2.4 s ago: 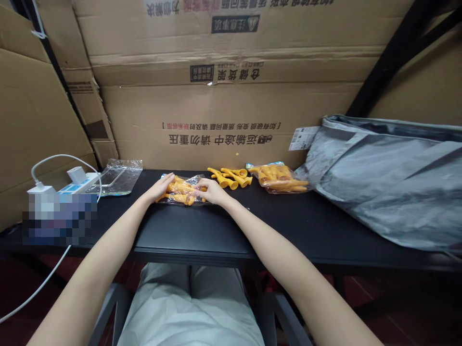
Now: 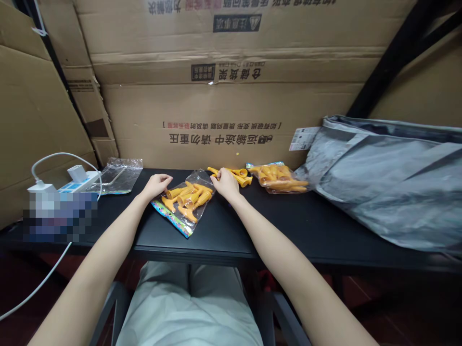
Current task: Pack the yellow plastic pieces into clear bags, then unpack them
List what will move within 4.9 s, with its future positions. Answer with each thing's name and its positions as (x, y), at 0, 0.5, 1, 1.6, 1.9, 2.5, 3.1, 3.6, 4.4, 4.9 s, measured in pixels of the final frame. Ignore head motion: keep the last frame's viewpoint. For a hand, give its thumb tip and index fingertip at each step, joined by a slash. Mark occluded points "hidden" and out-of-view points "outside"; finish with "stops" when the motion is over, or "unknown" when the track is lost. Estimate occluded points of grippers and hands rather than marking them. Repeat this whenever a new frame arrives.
clear bag full of yellow pieces: (186, 201) (187, 204) (187, 204) (185, 207) (186, 204) (186, 206) (187, 208) (187, 208) (183, 210) (188, 215)
left hand: (172, 179)/(173, 180) (177, 185)/(176, 178) (178, 185)/(175, 183) (178, 185)/(175, 187) (174, 182)/(171, 184) (177, 185)/(172, 185) (174, 185)/(176, 182) (168, 187)/(169, 186) (170, 184)/(174, 187) (177, 185)/(181, 189)
right hand: (212, 177)/(214, 179) (208, 186)/(211, 179) (208, 184)/(209, 177) (206, 184)/(205, 178) (206, 184)/(208, 179) (202, 186)/(207, 185) (204, 187)/(204, 183) (207, 190)/(207, 188) (197, 185)/(206, 188) (203, 176)/(205, 180)

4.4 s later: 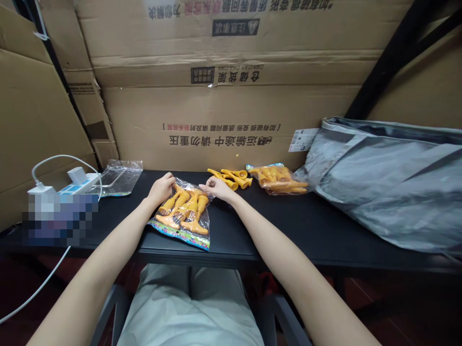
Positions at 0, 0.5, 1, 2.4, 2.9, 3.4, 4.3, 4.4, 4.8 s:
clear bag full of yellow pieces: (183, 211) (189, 217) (187, 216) (278, 172) (281, 172) stops
clear bag with colorful header: (121, 178) (121, 178) (121, 178) (121, 178) (121, 178) (121, 178) (121, 179) (123, 178) (148, 176)
left hand: (170, 185)/(175, 189) (177, 187)/(181, 191) (176, 186)/(181, 190) (166, 187)/(167, 184) (166, 187)/(167, 184) (166, 187)/(167, 183) (152, 183)/(141, 182) (154, 184)/(145, 183) (174, 191)/(168, 185)
right hand: (198, 187)/(206, 190) (203, 177)/(205, 181) (194, 197)/(193, 196) (282, 171)/(295, 171) (283, 173)/(315, 174) (261, 180)/(270, 166) (231, 176)/(228, 165) (226, 179)/(222, 173) (221, 181)/(221, 184)

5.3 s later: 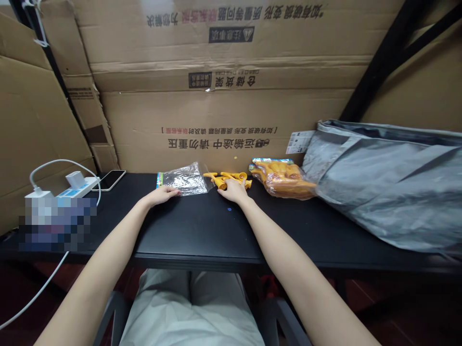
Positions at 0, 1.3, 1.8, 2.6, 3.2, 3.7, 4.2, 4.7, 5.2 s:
clear bag with colorful header: (183, 180) (172, 184) (174, 184) (167, 184) (167, 184) (167, 184) (165, 185) (161, 188) (165, 186)
yellow plastic horn piece: (222, 182) (200, 184) (187, 202) (209, 192) (206, 182) (203, 189) (203, 191) (201, 190) (200, 189)
left hand: (179, 191)/(181, 194) (166, 190)/(165, 185) (166, 191)/(165, 185) (157, 190)/(159, 186) (177, 195)/(177, 188) (176, 192)/(177, 189) (184, 186)/(176, 190) (187, 187)/(172, 183) (183, 189)/(183, 192)
right hand: (219, 189)/(222, 186) (216, 180)/(213, 179) (191, 191)/(191, 194) (205, 188)/(208, 194) (211, 183)/(215, 186) (208, 187)/(211, 189) (208, 195)/(209, 192) (207, 195)/(207, 191) (205, 193)/(205, 189)

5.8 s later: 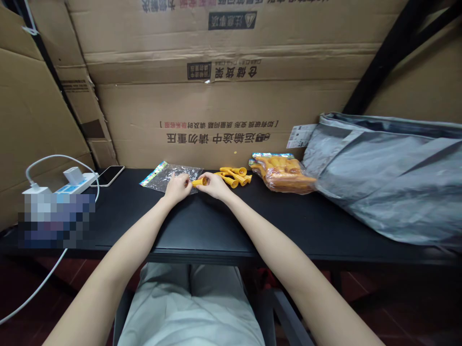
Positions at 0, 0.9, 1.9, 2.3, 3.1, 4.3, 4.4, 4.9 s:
clear bag with colorful header: (170, 179) (173, 184) (191, 188) (193, 188) (192, 190) (172, 182) (171, 182) (182, 187)
yellow plastic horn piece: (199, 183) (193, 192) (186, 187) (182, 187) (185, 194) (169, 187) (169, 187) (178, 192)
yellow plastic horn piece: hidden hidden hidden hidden (225, 178) (211, 175) (206, 180) (200, 182)
left hand: (189, 182)/(190, 186) (189, 180)/(191, 182) (168, 185)/(173, 178) (169, 184)/(173, 179) (182, 185)/(187, 187) (164, 180)/(165, 179) (164, 180)/(165, 178) (175, 182)/(177, 178)
right hand: (197, 186)/(198, 181) (192, 196)/(191, 192) (195, 192)/(194, 192) (192, 195)/(190, 190) (193, 195)/(189, 192) (216, 179)/(215, 175) (212, 184)/(211, 179) (205, 188)/(206, 182)

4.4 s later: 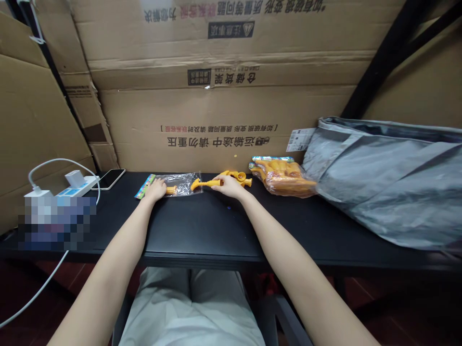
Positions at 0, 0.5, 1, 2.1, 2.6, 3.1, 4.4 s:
clear bag with colorful header: (172, 185) (182, 190) (190, 194) (190, 191) (177, 189) (177, 189) (180, 194)
yellow plastic horn piece: (170, 190) (178, 195) (186, 199) (187, 198) (173, 196) (173, 196) (176, 199)
yellow plastic horn piece: (206, 184) (200, 185) (195, 188) (193, 184) (177, 182) (177, 182) (183, 185)
yellow plastic horn piece: hidden (232, 181) (232, 181) (232, 181) (228, 178) (221, 183) (199, 186)
left hand: (164, 183)/(166, 181) (175, 185)/(178, 181) (184, 186)/(188, 180) (182, 188)/(186, 184) (164, 189)/(169, 185) (171, 183)/(172, 180) (178, 187)/(179, 183)
right hand: (213, 187)/(211, 182) (205, 191)/(206, 185) (201, 195)/(197, 186) (204, 191)/(199, 185) (230, 185)/(227, 182) (225, 179)/(221, 181) (208, 189)/(208, 191)

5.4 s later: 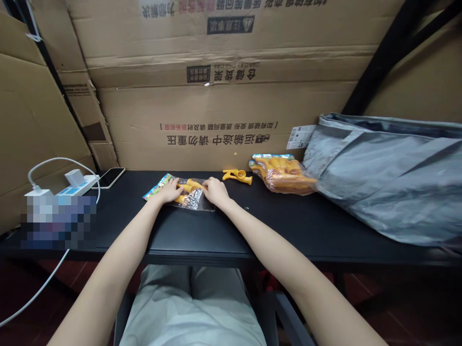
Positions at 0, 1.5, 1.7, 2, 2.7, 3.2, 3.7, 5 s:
clear bag with colorful header: (183, 193) (183, 189) (183, 189) (184, 190) (183, 189) (181, 187) stops
yellow plastic horn piece: (180, 199) (180, 195) (180, 196) (180, 196) (181, 195) (181, 194) stops
yellow plastic horn piece: (185, 187) (182, 183) (182, 184) (183, 184) (184, 185) (182, 184) (175, 182) (179, 182)
yellow plastic horn piece: (195, 185) (193, 182) (194, 182) (190, 181) (188, 179) (189, 182) (183, 180) (188, 181)
yellow plastic horn piece: (235, 174) (235, 174) (235, 174) (235, 174) (235, 174) (235, 174) (234, 174) (203, 186)
left hand: (182, 187)/(180, 179) (174, 183)/(173, 176) (174, 184)/(174, 177) (175, 184)/(176, 177) (174, 184)/(175, 179) (176, 184)/(175, 185) (169, 182)/(169, 182) (174, 183)/(174, 184)
right hand: (203, 188)/(201, 187) (203, 192)/(195, 187) (204, 190)/(197, 182) (200, 191)/(194, 182) (201, 195)/(194, 187) (214, 180)/(209, 176) (236, 178)/(237, 172) (209, 188)/(209, 187)

